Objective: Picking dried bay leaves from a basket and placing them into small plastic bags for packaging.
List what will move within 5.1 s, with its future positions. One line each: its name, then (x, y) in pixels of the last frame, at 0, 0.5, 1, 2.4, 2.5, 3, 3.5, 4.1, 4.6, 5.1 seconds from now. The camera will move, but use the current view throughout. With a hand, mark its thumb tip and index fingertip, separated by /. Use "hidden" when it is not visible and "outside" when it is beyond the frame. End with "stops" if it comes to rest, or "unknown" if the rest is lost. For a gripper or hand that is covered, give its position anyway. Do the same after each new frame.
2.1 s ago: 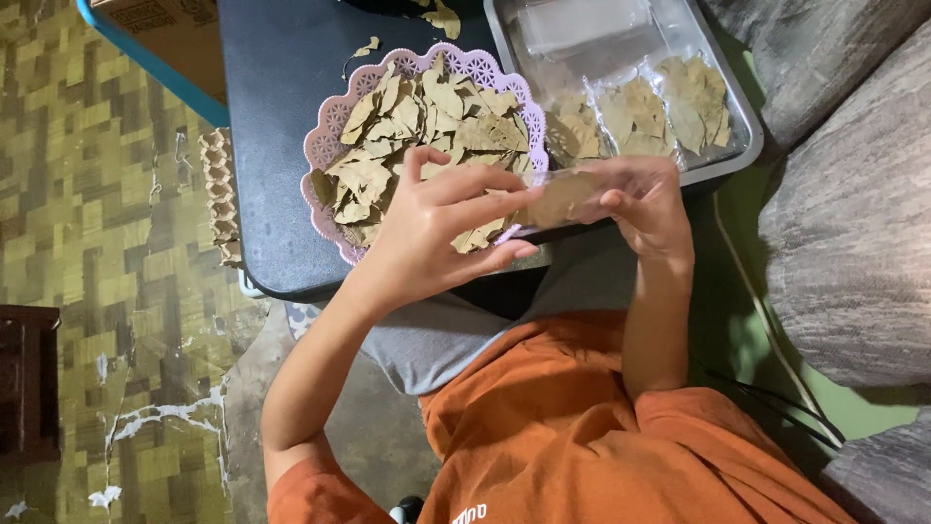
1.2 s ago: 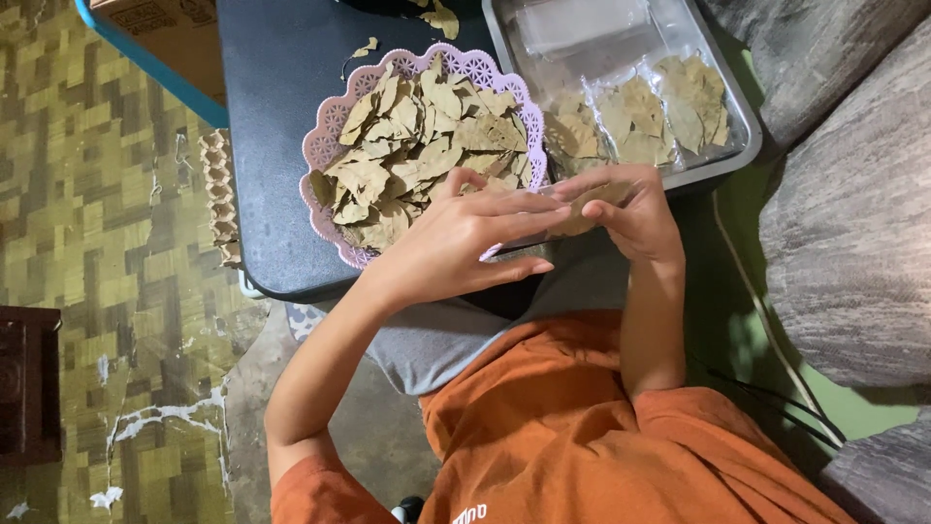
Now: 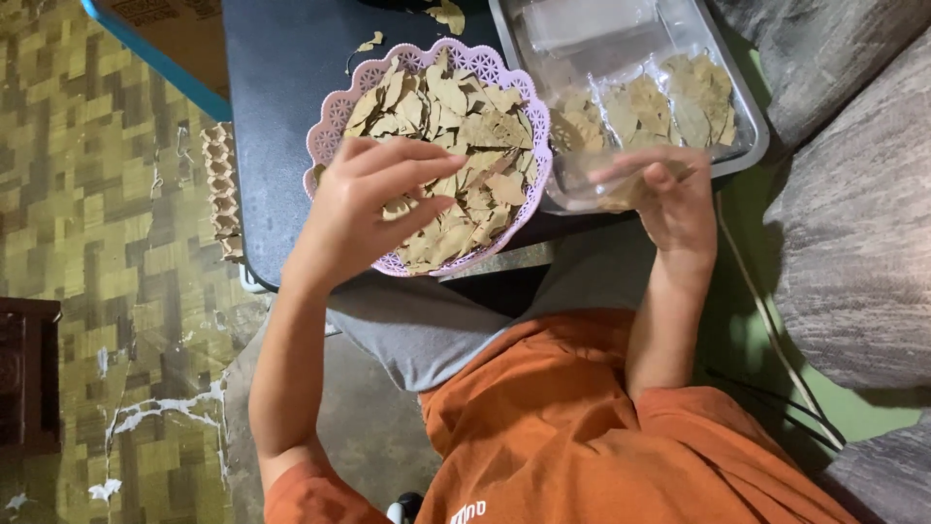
small clear plastic bag of bay leaves: (611, 180) (612, 182) (610, 185) (584, 201) (584, 201) (582, 200) (578, 204) (579, 201) (565, 213) (561, 213)
narrow dried bay leaf: hidden hidden hidden (547, 192) (552, 191) (563, 194) (572, 193) hidden hidden hidden
left hand: (454, 200)/(464, 171) (425, 185)/(421, 165) (425, 157)/(420, 157) (505, 207)/(500, 205) (512, 206)/(498, 204) (518, 203)/(485, 203) (530, 199)/(495, 199) (518, 203)/(500, 184) (540, 212)/(532, 174) (540, 206)/(531, 192)
right hand: (651, 167)/(614, 159) (658, 165)/(619, 155) (653, 170)/(617, 159) (588, 186)/(577, 175) (583, 188)/(577, 179) (579, 182)/(573, 187) (559, 196)/(558, 207) (574, 188)/(557, 200) (556, 210)/(546, 204) (550, 210)/(540, 206)

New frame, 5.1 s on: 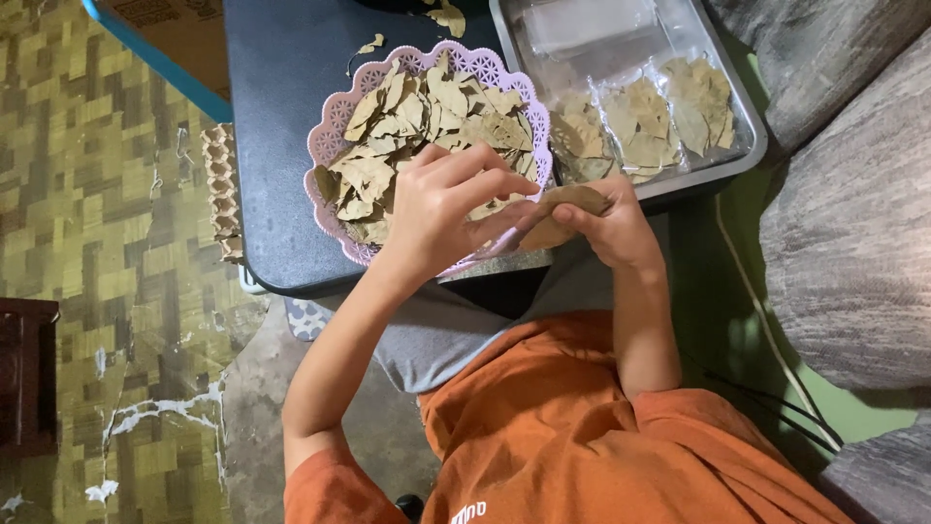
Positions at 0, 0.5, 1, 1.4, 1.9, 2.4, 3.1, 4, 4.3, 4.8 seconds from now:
small clear plastic bag of bay leaves: (560, 214) (619, 175) (620, 175) (613, 179) (614, 178) (611, 178) (609, 179) (601, 186) (594, 189) (600, 184)
long olive-brown bay leaf: hidden hidden hidden hidden hidden hidden (451, 179) (491, 187) (515, 200) (469, 171)
left hand: (539, 207)/(530, 193) (464, 157)/(462, 153) (432, 151)/(430, 146) (433, 159)/(429, 140) (446, 177)/(457, 139) (438, 175)/(437, 165) (417, 166)/(423, 158) (450, 183)/(446, 173) (477, 199)/(479, 184) (424, 174)/(426, 166)
right hand: (549, 212)/(539, 207) (633, 155)/(610, 152) (646, 151)/(622, 149) (630, 159)/(606, 160) (628, 163)/(604, 162) (628, 162)/(602, 159) (624, 163)/(600, 161) (614, 177)/(590, 170) (602, 173)/(578, 165) (613, 172)/(586, 164)

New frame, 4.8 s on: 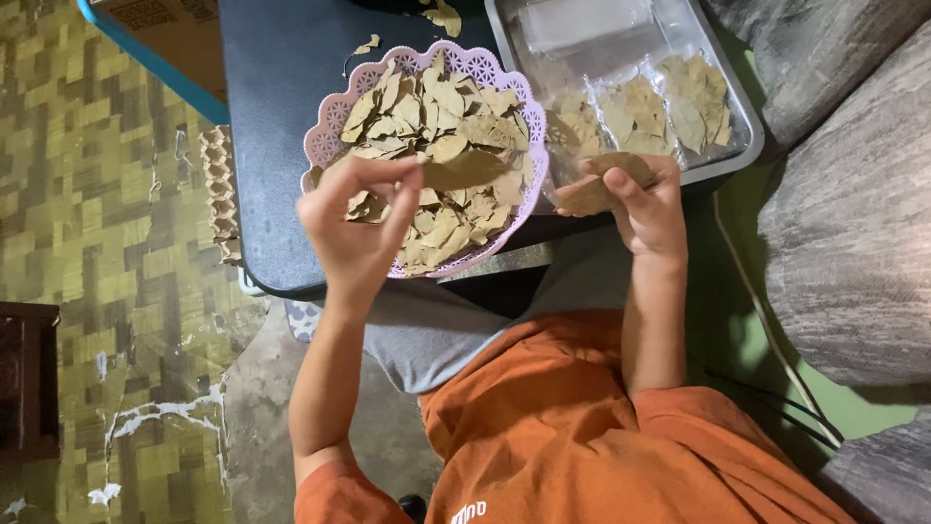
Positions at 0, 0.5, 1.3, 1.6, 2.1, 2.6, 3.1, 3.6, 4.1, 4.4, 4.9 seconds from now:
small clear plastic bag of bay leaves: (596, 182) (597, 182) (584, 189) (581, 190) (582, 190) (581, 190) (579, 191) (577, 192) (602, 176) stops
long olive-brown bay leaf: (464, 170) (456, 182) (523, 206) (532, 208) (533, 208) (544, 204) (552, 207) (556, 209) (575, 194) (575, 192) hidden
left hand: (419, 174)/(421, 165) (413, 175)/(409, 172) (481, 205)/(490, 193) (494, 204)/(498, 202) (503, 218)/(508, 198) (504, 205)/(507, 198) (518, 217)/(527, 198) (521, 216)/(530, 204) (465, 192)/(475, 169) (450, 193)/(454, 176) (453, 215)/(459, 182)
right hand: (609, 170)/(582, 162) (613, 169)/(586, 161) (595, 174)/(578, 163) (592, 171)/(578, 162) (593, 172)/(580, 166) (586, 175)/(576, 171) (586, 174)/(577, 171) (585, 173)/(574, 171) (625, 156)/(601, 153) stops

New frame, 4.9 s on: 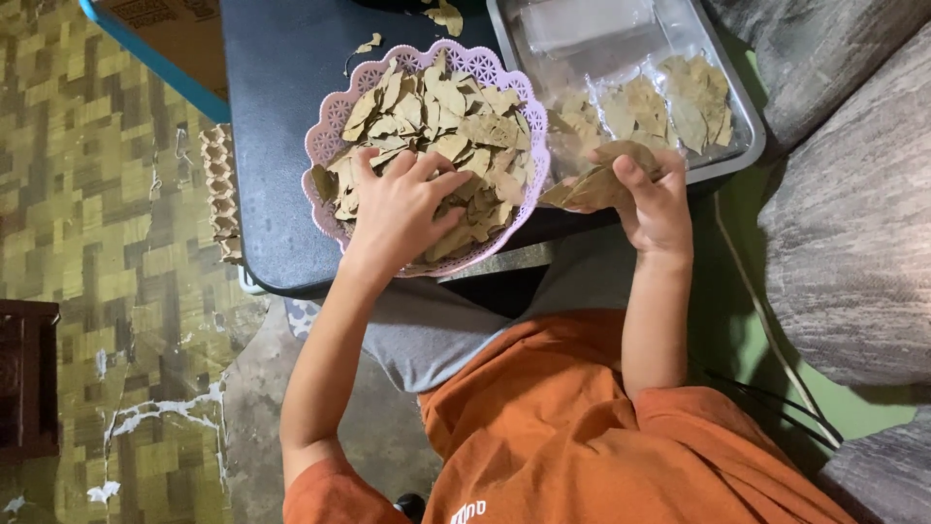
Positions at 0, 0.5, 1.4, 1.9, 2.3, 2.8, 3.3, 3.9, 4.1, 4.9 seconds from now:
small clear plastic bag of bay leaves: (601, 175) (599, 176) (596, 177) (593, 179) (575, 190) (570, 191) (563, 197) (561, 196) (564, 192) (406, 96)
broad dried bay leaf: hidden hidden (462, 174) (476, 178) (518, 177) (527, 181) (538, 186) (545, 189) (549, 186) hidden
left hand: (454, 213)/(461, 179) (451, 197)/(456, 174) (428, 174)/(432, 161) (439, 184)/(441, 168) (476, 190)/(478, 180) (487, 193)/(489, 196) (504, 198)/(499, 195) (499, 213)/(506, 202) (490, 217)/(510, 198) (354, 185)/(366, 158)
right hand: (626, 154)/(600, 152) (615, 158)/(592, 153) (615, 159)/(590, 155) (613, 160)/(588, 158) (588, 167)/(567, 164) (582, 178)/(579, 180) (575, 181)/(593, 202) (569, 180)/(571, 191) (580, 179)/(579, 189) (408, 75)/(421, 98)

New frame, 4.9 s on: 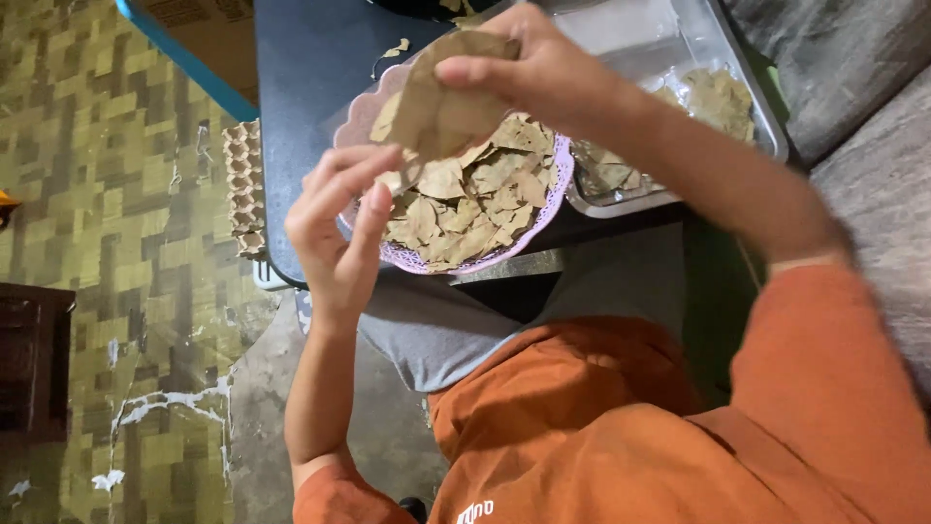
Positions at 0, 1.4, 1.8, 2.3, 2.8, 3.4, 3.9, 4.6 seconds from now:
small clear plastic bag of bay leaves: (441, 99) (802, 165) (787, 180) (701, 188) (674, 174) (648, 183) (647, 164) (628, 54)
left hand: (390, 182)/(401, 156) (408, 196)/(412, 184) (355, 159)/(348, 130) (375, 166)/(354, 121) (428, 134)/(437, 118) (464, 93)/(467, 64) (463, 114)/(469, 91) (461, 99)/(453, 75)
right hand: (445, 80)/(454, 102) (825, 140)/(809, 145) (807, 159)/(785, 161) (712, 165)/(707, 170) (686, 155)/(688, 152) (662, 163)/(661, 150) (661, 143)/(652, 138) (646, 32)/(623, 38)

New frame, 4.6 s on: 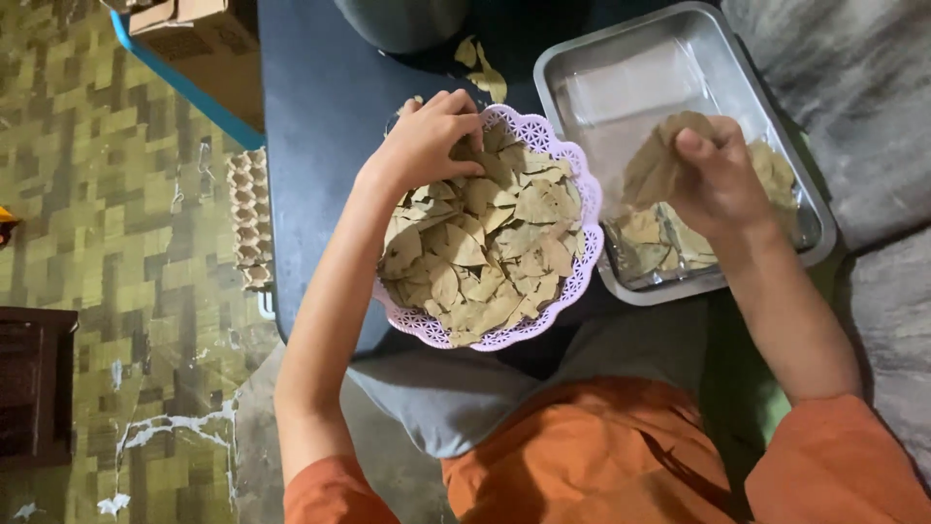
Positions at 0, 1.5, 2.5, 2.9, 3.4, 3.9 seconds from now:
small clear plastic bag of bay leaves: (662, 160) (594, 108) stops
brown dried bay leaf: hidden (461, 74) (515, 88) (524, 95) (526, 96) (534, 100)
left hand: (481, 174)/(473, 150) (436, 66)/(445, 58) (498, 93)/(512, 60) (502, 92)/(519, 60) (502, 89)/(507, 85) (508, 106)/(519, 96)
right hand: (682, 142)/(657, 145) (611, 97)/(603, 104) (609, 95)/(613, 118) (606, 95)/(601, 105) stops

